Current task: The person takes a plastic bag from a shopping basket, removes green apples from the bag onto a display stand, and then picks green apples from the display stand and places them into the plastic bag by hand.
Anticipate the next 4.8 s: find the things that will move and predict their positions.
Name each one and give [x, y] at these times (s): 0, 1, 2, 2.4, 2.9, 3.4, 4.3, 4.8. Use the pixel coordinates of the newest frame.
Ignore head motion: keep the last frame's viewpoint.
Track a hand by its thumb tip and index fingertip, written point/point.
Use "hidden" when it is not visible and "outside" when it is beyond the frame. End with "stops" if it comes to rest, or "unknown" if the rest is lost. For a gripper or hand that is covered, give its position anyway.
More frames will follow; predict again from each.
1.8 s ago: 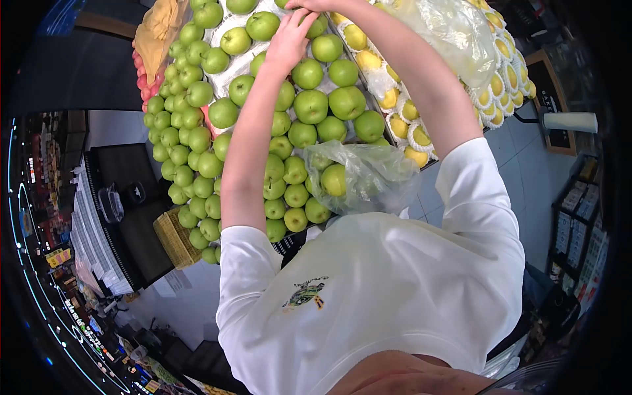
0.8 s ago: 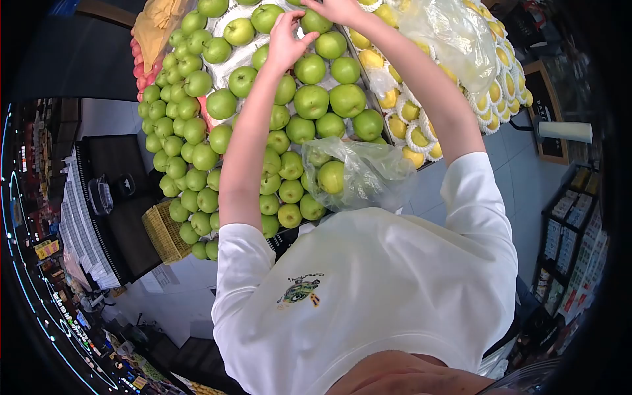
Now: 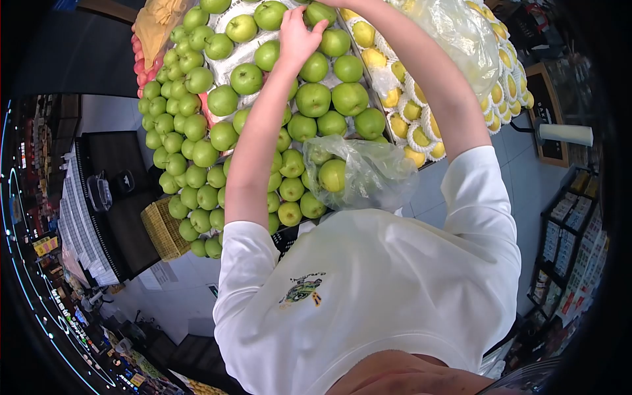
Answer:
green apple: [268, 55] [268, 55] [291, 44] [292, 45] [293, 45] [290, 47] [283, 50] [283, 50]
green apple: [246, 78] [246, 78] [246, 78] [246, 78] [246, 78] [246, 78] [259, 64] [258, 65]
left hand: [326, 22]/[304, 7] [314, 19]/[295, 7] [301, 53]/[283, 33] [302, 50]/[290, 30] [299, 44]/[290, 29] [253, 42]/[248, 39] [260, 82]/[263, 46] [258, 80]/[255, 44]
right hand: outside outside [318, 27]/outside [316, 29]/outside [317, 27]/outside [319, 28]/outside [295, 59]/[278, 43] [290, 59]/[277, 43]

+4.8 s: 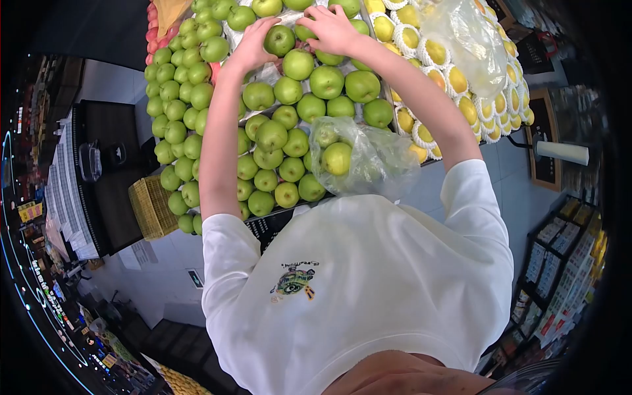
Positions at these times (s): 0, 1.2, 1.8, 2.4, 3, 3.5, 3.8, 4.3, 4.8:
green apple: [298, 64] [295, 66] [295, 66] [295, 66] [295, 64] [297, 56] [288, 68] [205, 76] [221, 70]
left hand: [276, 55]/[280, 20] [268, 59]/[240, 48] [261, 66]/[235, 48] [265, 63]/[237, 53] [219, 73]/[203, 71] [294, 83]/[271, 60] [308, 81]/[275, 52] [220, 75]/[188, 74] [237, 74]/[206, 67]
right hand: [311, 40]/[301, 22] [294, 72]/[291, 54] [303, 80]/[288, 53] [304, 79]/[288, 53] [306, 79]/[290, 50] [304, 71]/[292, 39] [292, 80]/[272, 39] [297, 52]/[299, 17] [301, 59]/[294, 28]

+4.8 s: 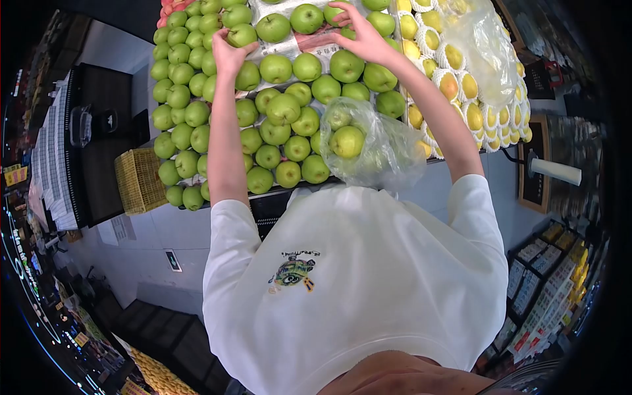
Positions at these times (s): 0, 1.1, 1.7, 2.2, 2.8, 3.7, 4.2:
green apple: [275, 68] [275, 68] [275, 68] hidden hidden hidden [246, 76]
green apple: [306, 67] [310, 67] [308, 61] [308, 59] [282, 70] [278, 66] [275, 68]
left hand: [258, 44]/[226, 32] [311, 78]/[315, 51] [309, 75]/[313, 48] [304, 74]/[314, 45] [284, 83]/[278, 54] [280, 82]/[273, 63] [254, 89]/[236, 60]
right hand: [330, 37]/[330, 6] [350, 76]/[344, 53] [350, 76]/[345, 53] [322, 67]/[319, 44] [302, 70]/[297, 50] [302, 72]/[287, 50] [299, 67]/[275, 40]

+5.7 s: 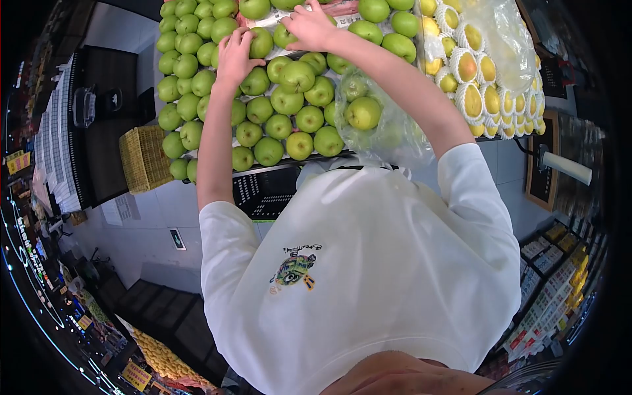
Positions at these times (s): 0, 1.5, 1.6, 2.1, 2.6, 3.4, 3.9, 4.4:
left hand: [264, 60]/[253, 33] [241, 65]/[223, 40] [241, 65]/[220, 41] [240, 62]/[210, 54] [240, 65]/[212, 51] stops
right hand: [292, 48]/[290, 24] [356, 34]/[348, 5] [362, 34]/[355, 6] [375, 38]/[370, 13] [376, 37]/[373, 14] [386, 43]/[383, 20] stops

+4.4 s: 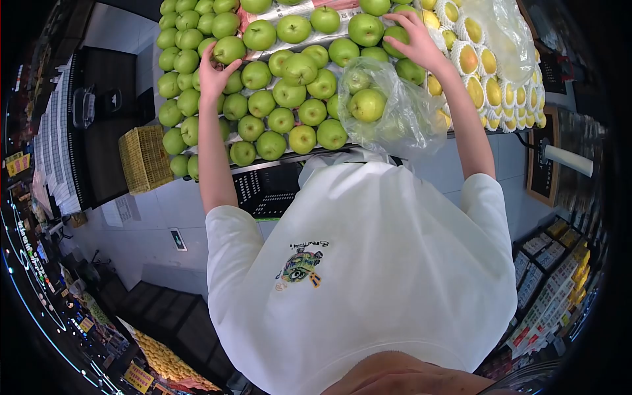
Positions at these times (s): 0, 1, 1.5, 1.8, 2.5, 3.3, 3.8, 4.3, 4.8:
yellowish green apple: [367, 105] [367, 105] [367, 105] [367, 105] [370, 104] [365, 127] [403, 121] [412, 125] [414, 124]
left hand: [240, 61]/[216, 45] [226, 62]/[193, 54] [280, 93]/[261, 83] [313, 103]/[299, 93] [372, 124]/[374, 89] [371, 142]/[345, 95] [384, 37]/[362, 15] [384, 41]/[359, 11] [364, 49]/[338, 24]
right hand: [388, 38]/[385, 16] [386, 38]/[384, 17] [395, 50]/[396, 27] [416, 72]/[420, 53] [392, 127]/[399, 110] [361, 145]/[368, 107] [393, 136]/[416, 98] [402, 136]/[424, 105] [406, 136]/[425, 104]

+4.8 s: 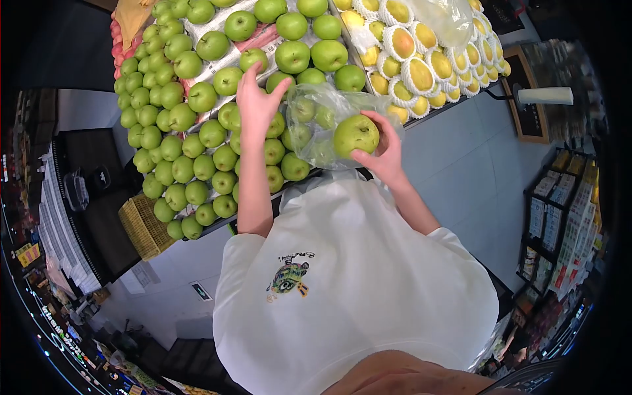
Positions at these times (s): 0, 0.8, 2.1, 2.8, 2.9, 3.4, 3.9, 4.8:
yellowish green apple: [357, 137] [335, 134] [323, 125] [259, 33] [255, 34] [258, 36] [256, 36] [251, 122]
large green apple: [244, 119] [245, 119] [265, 132] [268, 154] [267, 156] [267, 156] [267, 156] [195, 200]
left hand: [290, 81]/[260, 65] [261, 126]/[230, 109] [284, 136]/[247, 125] [286, 156]/[249, 147] [285, 158]/[249, 150] unknown
right hand: [350, 154]/[363, 113] [333, 150]/[338, 106] [319, 136]/[328, 100] [251, 53]/[256, 15] [248, 54]/[253, 17] [249, 55]/[257, 19] [241, 53]/[266, 20] [244, 117]/[251, 109]

